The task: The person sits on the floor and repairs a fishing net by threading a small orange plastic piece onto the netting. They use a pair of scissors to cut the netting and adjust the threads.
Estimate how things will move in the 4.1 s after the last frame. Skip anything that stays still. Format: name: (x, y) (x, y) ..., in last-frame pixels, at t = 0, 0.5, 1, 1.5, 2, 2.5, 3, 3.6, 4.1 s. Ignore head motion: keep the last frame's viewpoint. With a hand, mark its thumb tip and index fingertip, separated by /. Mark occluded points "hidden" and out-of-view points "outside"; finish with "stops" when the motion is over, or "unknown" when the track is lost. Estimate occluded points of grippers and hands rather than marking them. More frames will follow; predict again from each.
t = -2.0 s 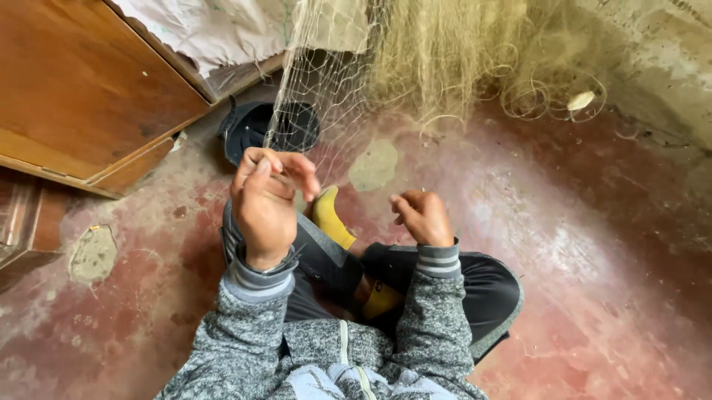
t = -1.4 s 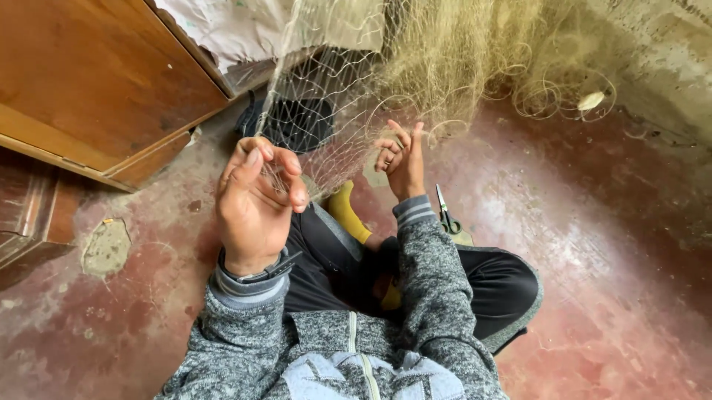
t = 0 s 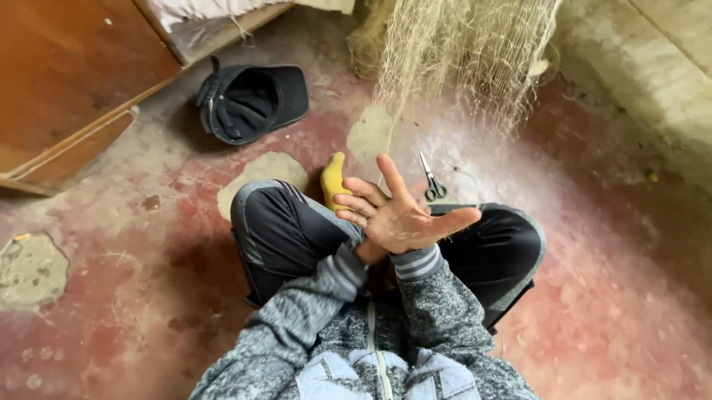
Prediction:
pale nylon fishing net: (456, 61) (427, 77) (431, 127) (469, 153) (470, 158) (367, 124) (389, 90) (460, 75) (462, 64)
left hand: (383, 183)/(394, 179) (291, 172)/(355, 128) (258, 186)/(370, 189) (385, 249)/(414, 230) (395, 292)/(413, 259) (254, 189)/(308, 164) (260, 114)/(308, 93) (405, 155)/(426, 155) (418, 106)/(451, 105)
right hand: (473, 218)/(379, 155) (455, 217)/(442, 149) (497, 242)/(516, 198) (531, 226)/(503, 197) (519, 213)/(479, 174) (504, 153)/(464, 108) (460, 133)/(465, 116) (474, 152)/(467, 142) (471, 162)/(468, 150)

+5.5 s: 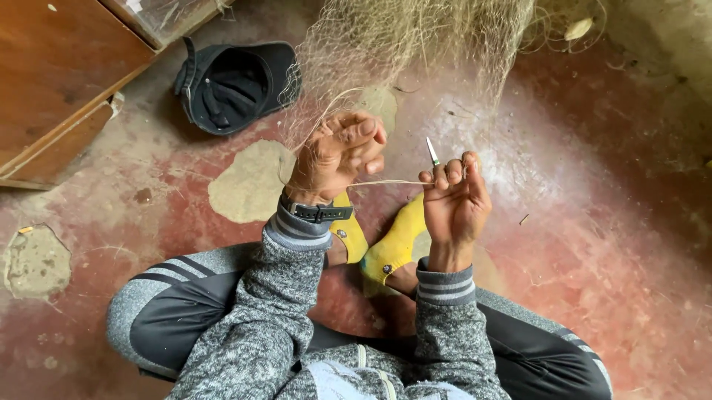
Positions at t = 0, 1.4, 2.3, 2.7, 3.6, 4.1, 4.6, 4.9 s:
pale nylon fishing net: (412, 44) (500, 67) (446, 44) (469, 57) (501, 96) (484, 92) (459, 87) (458, 88)
left hand: (368, 123)/(387, 133) (362, 128)/(358, 93) (401, 154)/(410, 119) (352, 125)/(371, 95) (365, 147)/(372, 156) (358, 132)/(360, 139) (388, 144)/(393, 146) (422, 165)/(418, 167)
right hand: (476, 167)/(470, 163) (618, 197)/(620, 189) (478, 159)/(418, 154) (509, 169)/(498, 131) (609, 227)/(578, 205) (583, 216)/(549, 197) (471, 192)/(462, 182) (464, 194)/(459, 189)

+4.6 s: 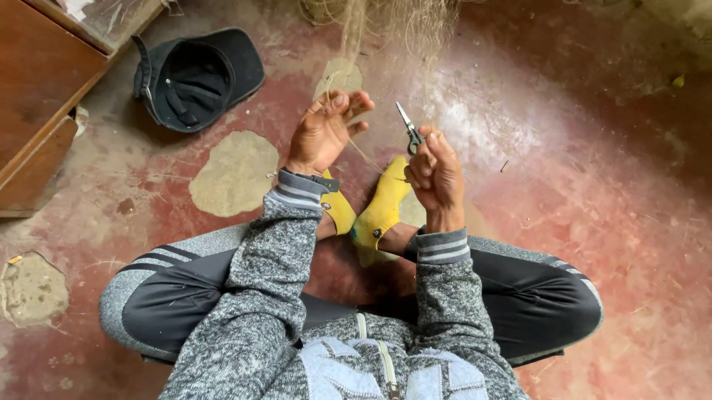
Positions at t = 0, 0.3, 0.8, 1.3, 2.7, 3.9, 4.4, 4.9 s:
pale nylon fishing net: (400, 28) (401, 30) (430, 31) (444, 15) (408, 7) outside (391, 0) outside
left hand: (344, 99)/(348, 100) (380, 113)/(377, 117) (429, 150)/(420, 143) (386, 98)/(403, 127) (282, 65)/(311, 67) (292, 70)/(303, 89) (334, 85)/(340, 79) (306, 80)/(316, 91)
right hand: (434, 134)/(425, 126) (429, 138)/(424, 135) (448, 116)/(452, 116) (453, 116)/(462, 115) (505, 91)/(515, 72) (461, 90)/(453, 95) (457, 95)/(449, 98) (447, 97)/(440, 99)

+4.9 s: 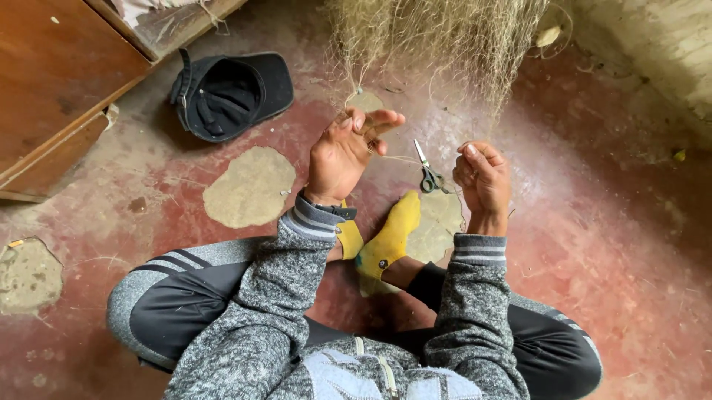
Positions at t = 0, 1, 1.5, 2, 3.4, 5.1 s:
pale nylon fishing net: (434, 42) (405, 41) (400, 43) (382, 47) (379, 52) (390, 37)
black-handled scissors: (426, 169) (428, 167) (434, 175) (451, 115) (421, 135) (456, 218)
left hand: (348, 120)/(356, 131) (376, 132)/(375, 139) (372, 125)/(368, 138) (358, 119)/(369, 133) (367, 123)/(367, 146) (349, 116)/(350, 143)
right hand: (470, 148)/(463, 148) (417, 187)/(432, 174) (435, 188)/(441, 185) (456, 157)/(468, 122) (449, 163)/(449, 142) (469, 174)/(474, 163)

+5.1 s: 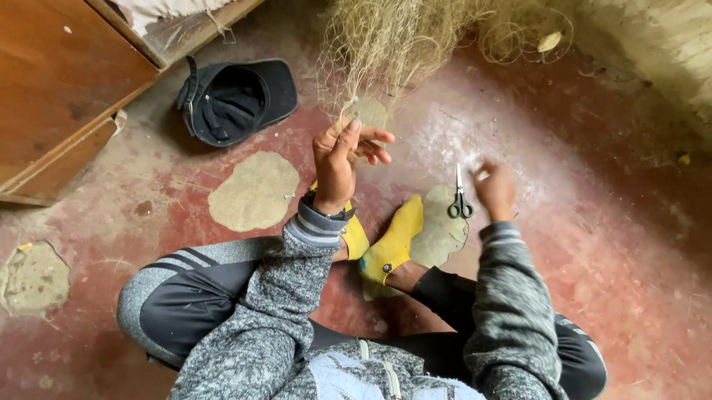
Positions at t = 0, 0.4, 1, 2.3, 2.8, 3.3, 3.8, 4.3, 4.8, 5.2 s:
pale nylon fishing net: (395, 44) (391, 49) (404, 60) (402, 59) (408, 59) (408, 58) (403, 61) (405, 65) (411, 70) (425, 59)
orange plastic netting needle: hidden hidden (459, 139) (441, 150) (445, 149) (444, 157) (508, 144) (568, 156) (506, 148) (448, 162)
left hand: (355, 122)/(356, 149) (363, 124)/(363, 151) (393, 138)/(410, 144) (404, 148)/(413, 142) (412, 162)/(420, 145) (395, 146)/(401, 148) (391, 145)/(395, 144) (398, 153)/(403, 154) (411, 163)/(418, 162) (432, 174)/(434, 169)

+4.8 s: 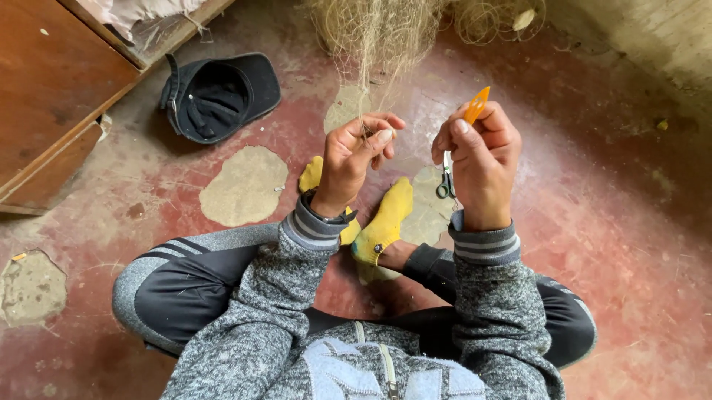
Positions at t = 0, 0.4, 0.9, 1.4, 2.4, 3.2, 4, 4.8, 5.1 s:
pale nylon fishing net: (378, 39) (390, 27) (379, 35) (373, 41) (383, 33) (369, 17) outside outside outside
black-handled scissors: (446, 178) (446, 178) (446, 178) (446, 178) (446, 178) (446, 178) (446, 178) (444, 162) (446, 168)
orange plastic netting needle: (475, 108) (422, 127) (476, 107) (511, 101) (434, 102) (456, 106) hidden (482, 233) (482, 233)
left hand: (387, 132)/(394, 131) (408, 141)/(410, 136) (382, 140)/(386, 142) (378, 139)/(382, 140) (351, 118)/(356, 119) (328, 122)/(336, 123) (311, 100)/(318, 102) (317, 97)/(321, 97) (305, 104)/(312, 103)
right hand: (458, 123)/(455, 118) (414, 135)/(414, 134) (458, 120)/(455, 120) (489, 110)/(486, 107) (406, 113)/(403, 113) (436, 120)/(424, 93) (394, 215)/(404, 201) (441, 184)/(452, 175) (451, 183)/(458, 181)

